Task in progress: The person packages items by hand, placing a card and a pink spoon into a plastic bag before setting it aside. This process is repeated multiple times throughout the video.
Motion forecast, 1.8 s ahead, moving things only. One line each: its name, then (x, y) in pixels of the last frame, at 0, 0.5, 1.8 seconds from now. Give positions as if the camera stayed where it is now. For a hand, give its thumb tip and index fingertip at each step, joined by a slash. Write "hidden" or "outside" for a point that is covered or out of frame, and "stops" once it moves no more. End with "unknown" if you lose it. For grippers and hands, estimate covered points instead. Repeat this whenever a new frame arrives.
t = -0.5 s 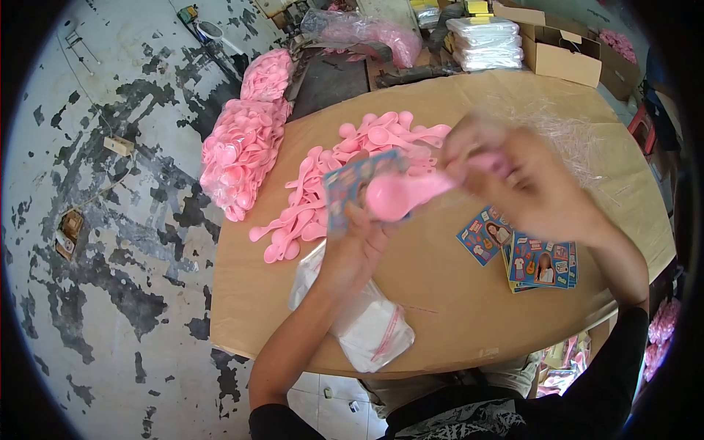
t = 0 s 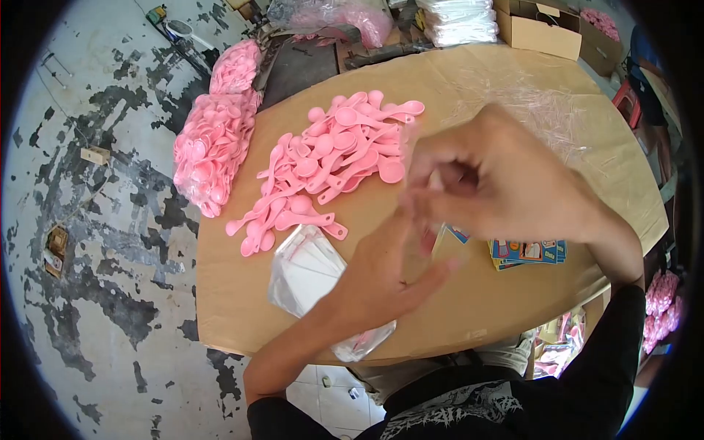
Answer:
clear plastic bag: (420, 203) (423, 232) (403, 203)
blue picture card with yellow back: (438, 240) (430, 275) (425, 237)
pink plastic spoon: (418, 206) (438, 239) (420, 204)
left hand: (440, 260)/(423, 202) (399, 212)/(414, 193) (359, 178)/(382, 166)
right hand: (428, 182)/(437, 187) (423, 166)/(409, 142) (506, 80)/(500, 75)

